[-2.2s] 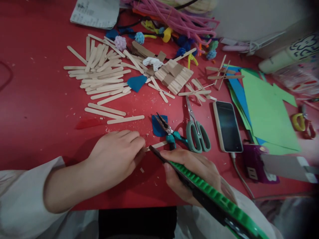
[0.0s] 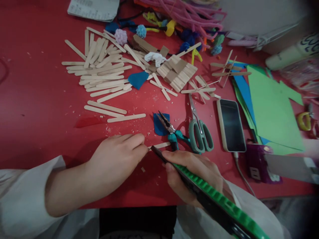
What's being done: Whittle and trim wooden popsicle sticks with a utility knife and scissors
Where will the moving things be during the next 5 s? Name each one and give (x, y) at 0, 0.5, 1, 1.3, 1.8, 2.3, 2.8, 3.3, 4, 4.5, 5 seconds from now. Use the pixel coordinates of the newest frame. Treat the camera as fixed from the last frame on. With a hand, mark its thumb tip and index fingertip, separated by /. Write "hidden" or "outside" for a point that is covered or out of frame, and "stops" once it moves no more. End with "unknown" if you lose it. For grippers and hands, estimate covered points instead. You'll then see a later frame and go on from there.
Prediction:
green and black utility knife: (203, 193) (197, 197) (202, 201) (213, 196) (206, 195) (192, 205) (228, 183) (218, 187) (214, 190) (212, 191) (208, 195)
left hand: (133, 149)/(140, 155) (138, 154)/(136, 164) (137, 156)/(133, 167) (138, 156)/(134, 166) (136, 155)/(133, 167) (137, 156)/(138, 164) (137, 155)/(137, 161) (134, 157)/(135, 167) stops
right hand: (171, 165)/(163, 161) (170, 168)/(160, 164) (168, 165)/(162, 163) (170, 164)/(165, 159) (170, 165)/(163, 162) (163, 167)/(155, 172) (175, 157)/(169, 152) (170, 161)/(163, 159) (171, 162)/(162, 160) (171, 164)/(162, 161) (171, 165)/(161, 161)

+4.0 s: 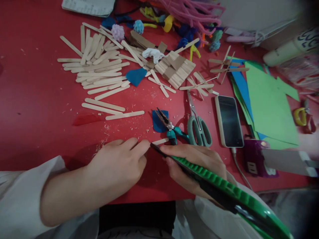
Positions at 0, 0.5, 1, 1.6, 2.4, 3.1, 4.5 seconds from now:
green and black utility knife: (212, 183) (211, 184) (207, 188) (201, 198) (219, 186) (208, 191) (199, 214)
wooden popsicle stick: (153, 143) (152, 144) (152, 143) (151, 146) (149, 150) (147, 149) (146, 150)
left hand: (135, 153)/(134, 164) (135, 152)/(134, 165) (135, 152)/(132, 165) (136, 152)/(134, 162) (130, 139)/(142, 148) (141, 141)/(142, 145) (141, 139)/(141, 148)
right hand: (170, 158)/(161, 156) (170, 160)/(161, 157) (170, 161)/(160, 156) (165, 163)/(156, 166) (171, 159)/(164, 157) (168, 164)/(158, 163) (166, 175)/(156, 173)

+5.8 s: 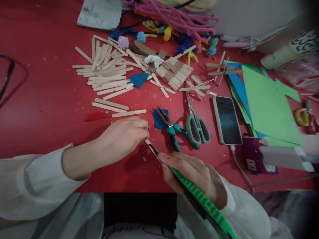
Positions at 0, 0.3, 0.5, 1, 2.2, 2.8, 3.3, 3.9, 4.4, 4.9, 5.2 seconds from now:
green and black utility knife: (194, 194) (194, 197) (193, 200) (198, 196) (202, 200) (196, 194) (197, 195) (193, 199) (198, 192) (203, 192) (201, 189)
right hand: (167, 164)/(158, 159) (167, 165)/(158, 160) (171, 169)/(162, 165) (172, 167)/(161, 164) (173, 168)/(165, 164) (171, 166)/(161, 164) (170, 166)/(161, 163) (166, 167)/(155, 166) (169, 163)/(161, 163) (172, 165)/(163, 163) (172, 164)/(164, 163)

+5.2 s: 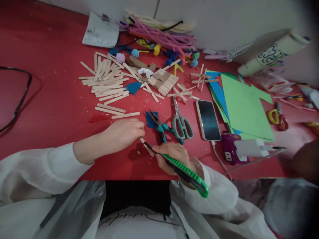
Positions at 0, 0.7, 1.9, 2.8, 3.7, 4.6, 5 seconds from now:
green and black utility knife: (179, 168) (187, 166) (174, 171) (172, 171) (170, 177) (170, 175) (169, 178)
left hand: (140, 133)/(138, 139) (138, 135)/(138, 140) (140, 138)/(136, 141) (138, 140)/(135, 143) (141, 137)/(136, 142) (139, 136)/(136, 143) (138, 137)/(136, 143)
right hand: (160, 152)/(153, 151) (163, 152)/(155, 149) (155, 154)/(148, 152) (154, 154)/(147, 153) (150, 158)/(144, 159) (155, 157)/(147, 153) (152, 159)/(143, 155)

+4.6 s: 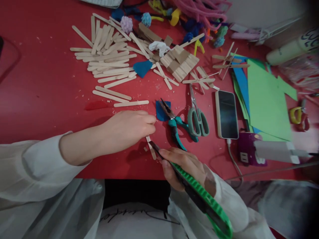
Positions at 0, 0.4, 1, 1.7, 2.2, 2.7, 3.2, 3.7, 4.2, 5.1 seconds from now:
green and black utility knife: (190, 185) (189, 191) (193, 187) (188, 192) (190, 189) (190, 190) (190, 193) (192, 192) (196, 189) (196, 178)

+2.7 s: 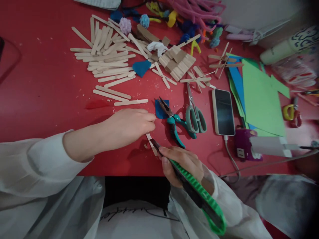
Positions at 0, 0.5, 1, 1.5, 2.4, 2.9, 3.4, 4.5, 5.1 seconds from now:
green and black utility knife: (189, 183) (189, 185) (191, 184) (195, 181) (195, 171) (215, 176) (237, 171) (206, 164) (198, 169)
wooden popsicle stick: (150, 139) (150, 138) (149, 137) (151, 138) (150, 136) (153, 141) (152, 142) (154, 131) (153, 131)
left hand: (147, 128)/(142, 135) (145, 129)/(142, 135) (145, 130)/(142, 136) (146, 129)/(143, 135) (144, 131)/(141, 134) (153, 138)/(146, 139) (146, 139)/(140, 142) (146, 133)/(145, 132) (141, 131)/(143, 136)
right hand: (166, 157)/(160, 153) (167, 158)/(158, 152) (164, 156)/(155, 153) (168, 154)/(160, 152) (168, 152)/(164, 147) (178, 154)/(175, 153) (221, 156)/(208, 154) (175, 140)/(170, 135) (168, 142)/(164, 135)

